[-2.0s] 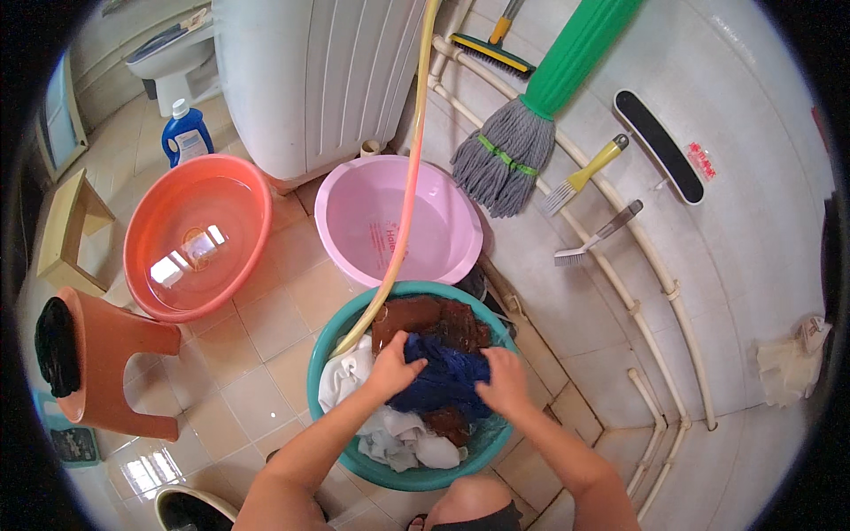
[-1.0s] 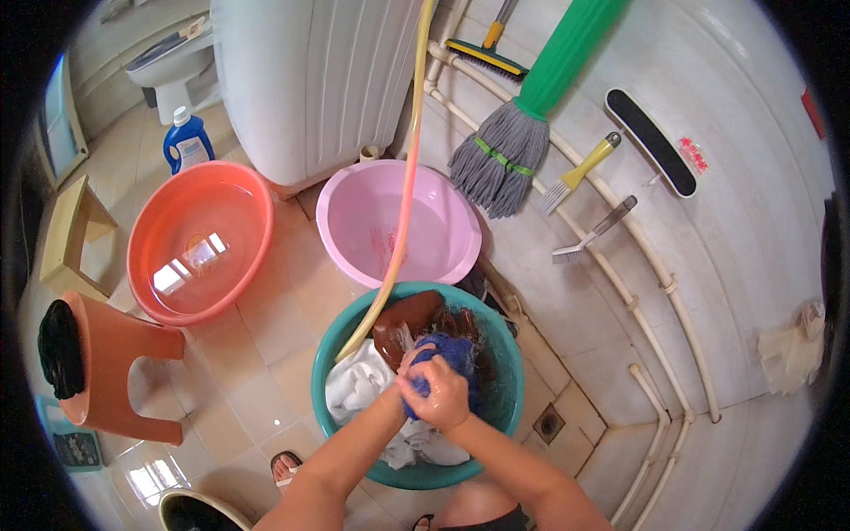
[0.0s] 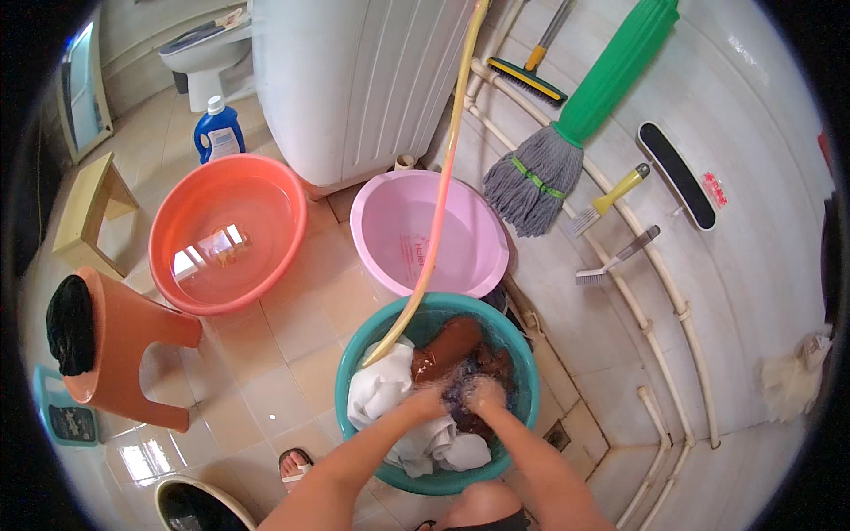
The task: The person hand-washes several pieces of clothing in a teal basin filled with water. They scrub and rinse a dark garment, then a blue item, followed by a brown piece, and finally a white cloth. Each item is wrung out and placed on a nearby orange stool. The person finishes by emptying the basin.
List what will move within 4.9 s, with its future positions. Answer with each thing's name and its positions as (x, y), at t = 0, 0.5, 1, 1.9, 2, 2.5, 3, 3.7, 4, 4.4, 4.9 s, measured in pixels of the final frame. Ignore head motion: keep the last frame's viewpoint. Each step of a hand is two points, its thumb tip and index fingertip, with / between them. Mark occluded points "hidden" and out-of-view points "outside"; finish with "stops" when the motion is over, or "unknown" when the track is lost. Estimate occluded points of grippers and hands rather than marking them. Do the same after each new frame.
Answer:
dark blue garment: (457, 394) (521, 361) (513, 350) (471, 365) (469, 372) (349, 345) (69, 319) (55, 315) (57, 301) (75, 311) (69, 317)
left hand: (453, 407)/(454, 380) (491, 377)/(459, 332) (490, 350)/(491, 335) (457, 344)/(455, 329) (467, 360)/(459, 335) (300, 324)/(308, 304) (41, 305)/(34, 324) unknown
right hand: (464, 393)/(475, 380) (584, 369)/(575, 342) (535, 351)/(511, 335) (506, 345)/(476, 336) (477, 344)/(453, 332) (397, 330)/(370, 331) (421, 334)/(415, 329) (444, 365)/(440, 358) (437, 362)/(433, 353) (442, 351)/(444, 329) (457, 400)/(466, 373)

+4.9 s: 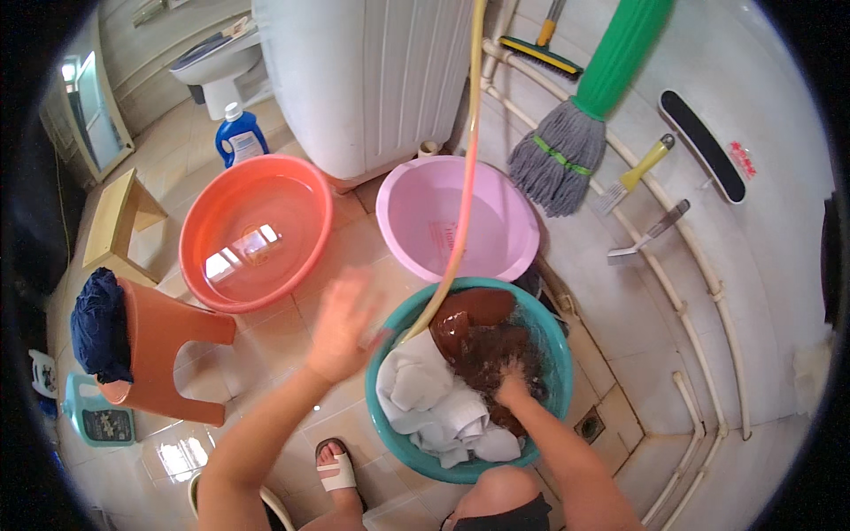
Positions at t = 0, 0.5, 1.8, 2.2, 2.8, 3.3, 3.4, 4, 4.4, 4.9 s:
brown garment: (481, 339) (515, 357) (580, 349) (566, 346) (486, 345) (495, 355) (493, 351) (512, 362) (623, 312) (527, 370)
left hand: (375, 331)/(382, 292) (464, 408)/(466, 401) (488, 389)/(461, 350) (466, 325)/(476, 317) (474, 384)/(483, 346) (466, 330)/(490, 337) (464, 332)/(485, 335) (495, 357)/(481, 347) (517, 387)/(496, 324) (513, 329)/(515, 329)
right hand: (490, 387)/(499, 359) (560, 340)/(562, 330) (677, 308)/(684, 251) (674, 307)/(679, 256) (485, 385)/(494, 354) (485, 373)/(493, 354) (467, 377)/(481, 358) (580, 328)/(586, 327) (740, 245)/(712, 230) (571, 381)/(579, 366)

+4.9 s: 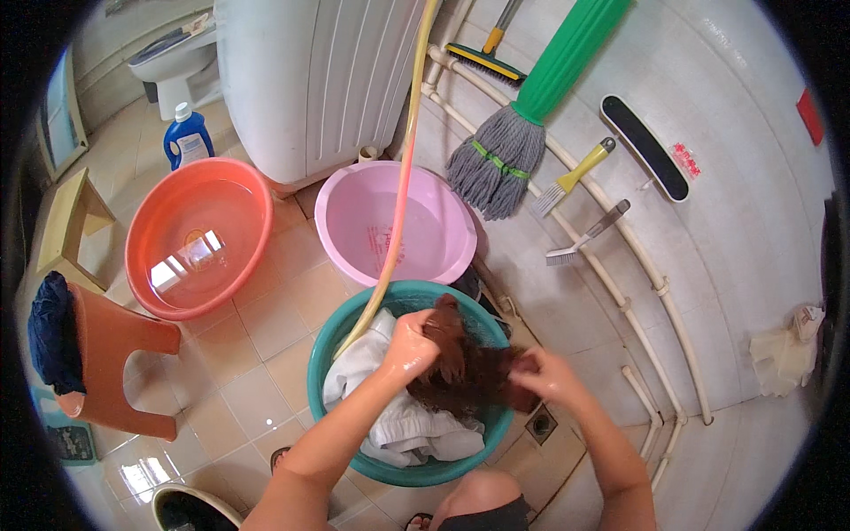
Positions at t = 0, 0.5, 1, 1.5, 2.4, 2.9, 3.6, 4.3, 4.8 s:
brown garment: (462, 366) (438, 359) (438, 363) (428, 365) (436, 370) (438, 365) (448, 364) (443, 375) (465, 360)
left hand: (448, 328)/(451, 328) (413, 383)/(417, 339) (413, 378)/(407, 375) (412, 350)/(431, 342) (411, 394)/(409, 375) (411, 351)/(419, 342) (415, 359)/(415, 335) (407, 389)/(418, 372) (407, 380)/(410, 361)
right hand: (513, 377)/(522, 362) (423, 382)/(426, 335) (441, 380)/(449, 360) (406, 377)/(422, 360) (445, 403)/(449, 364) (448, 373)/(457, 355) (477, 350)/(487, 331) (444, 401)/(441, 388) (550, 341)/(542, 325)

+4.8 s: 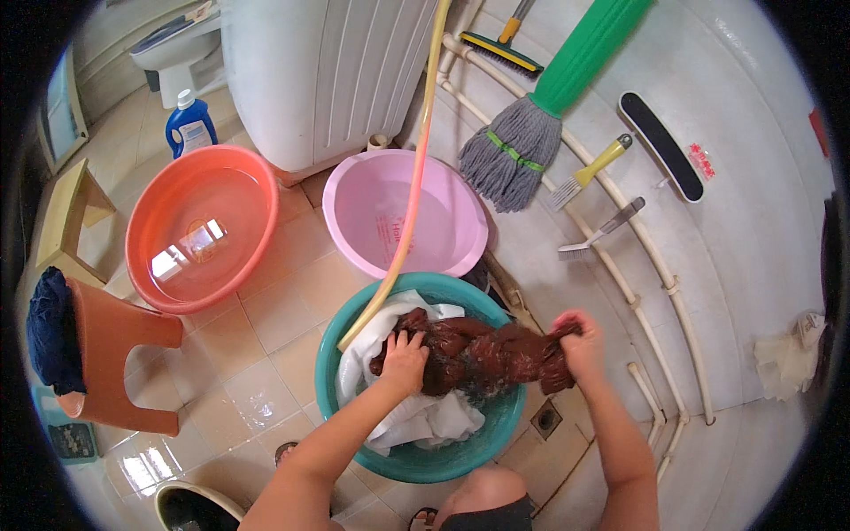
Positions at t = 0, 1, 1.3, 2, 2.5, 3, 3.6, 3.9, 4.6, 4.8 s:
brown garment: (478, 356) (463, 356) (453, 356) (490, 354) (504, 355) (453, 407) (479, 390) (511, 338) (491, 306) (494, 315)
left hand: (417, 374)/(421, 355) (441, 350)/(425, 321) (427, 383)/(426, 339) (434, 379)/(431, 337) (421, 348)/(419, 334) (430, 393)/(430, 372) (446, 386)/(441, 352) (479, 408)/(440, 322) (477, 310)/(470, 287) (484, 316)/(480, 292)
right hand: (564, 340)/(557, 324) (517, 388)/(509, 374) (450, 381)/(459, 341) (549, 357)/(549, 332) (580, 340)/(579, 312) (459, 390)/(450, 370) (507, 358)/(507, 334) (571, 345)/(589, 283) (496, 328)/(484, 314) (478, 342)/(457, 317)

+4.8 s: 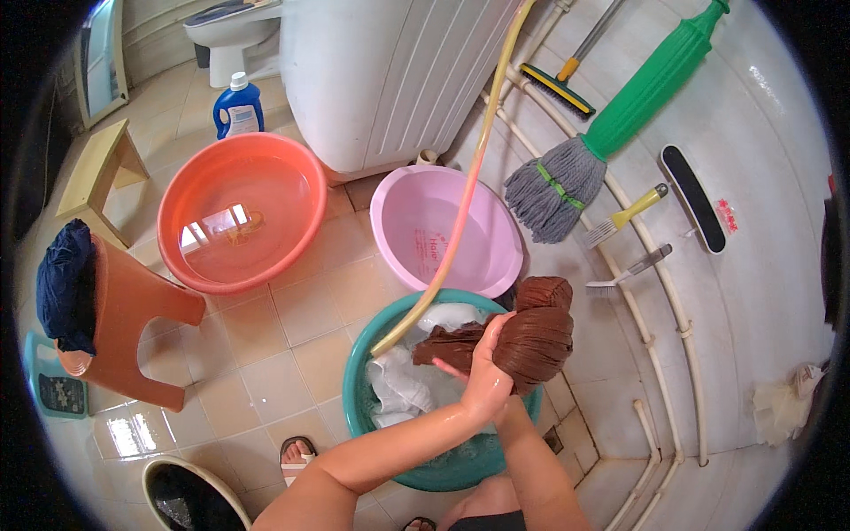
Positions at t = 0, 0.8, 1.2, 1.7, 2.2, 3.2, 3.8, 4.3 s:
brown garment: (526, 339) (478, 350) (467, 363) (466, 395) (337, 284) (66, 274) stops
white garment: (414, 380) (414, 380) (414, 380) (414, 380) (414, 380) (414, 380) (449, 374) (435, 382)
left hand: (524, 337)/(522, 315) (446, 318)/(466, 322) (470, 361)/(475, 335) (470, 393)/(479, 371) (258, 245)/(281, 234) unknown
right hand: (508, 362)/(490, 336) (526, 332)/(501, 319) (475, 332)/(458, 325) (462, 371)/(445, 358) (445, 339)/(422, 327) (427, 347)/(421, 339) (431, 424)/(443, 385) (460, 412)/(463, 400)

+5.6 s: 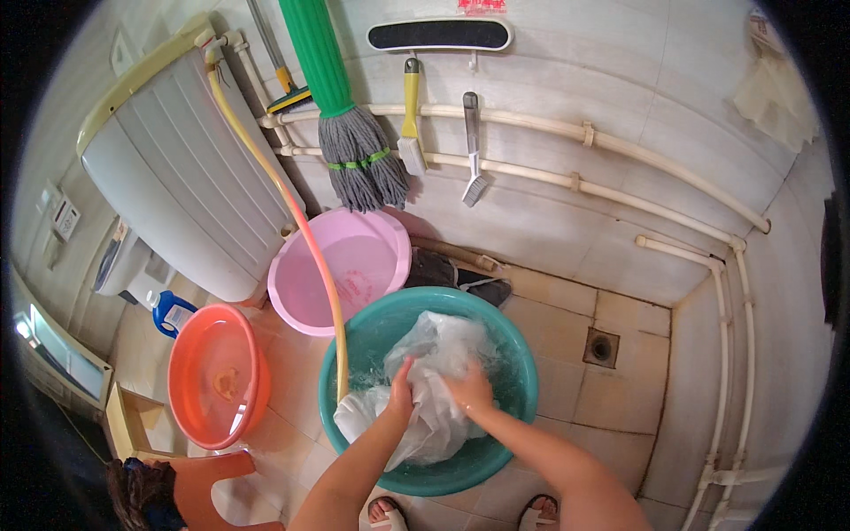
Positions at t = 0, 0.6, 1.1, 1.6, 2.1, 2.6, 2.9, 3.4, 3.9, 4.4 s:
white garment: (428, 385) (422, 400) (429, 386) (431, 376) (434, 375) (443, 376) (438, 374) (435, 362) (440, 358) (432, 353)
left hand: (407, 359)/(422, 357) (411, 361)/(412, 371) (429, 397)/(423, 361) (431, 361)/(451, 359) (405, 392)/(387, 353) (426, 411)/(411, 398) (423, 380)/(412, 379) (404, 335)/(404, 333) (369, 345)/(362, 337) (383, 342)/(379, 335)
right hand: (437, 377)/(460, 362) (441, 354)/(456, 339) (451, 390)/(474, 351) (392, 404)/(391, 385) (449, 372)/(457, 338) (444, 396)/(433, 368) (463, 353)/(457, 344) (417, 387)/(424, 383) (502, 312)/(504, 303) (456, 360)/(465, 354)

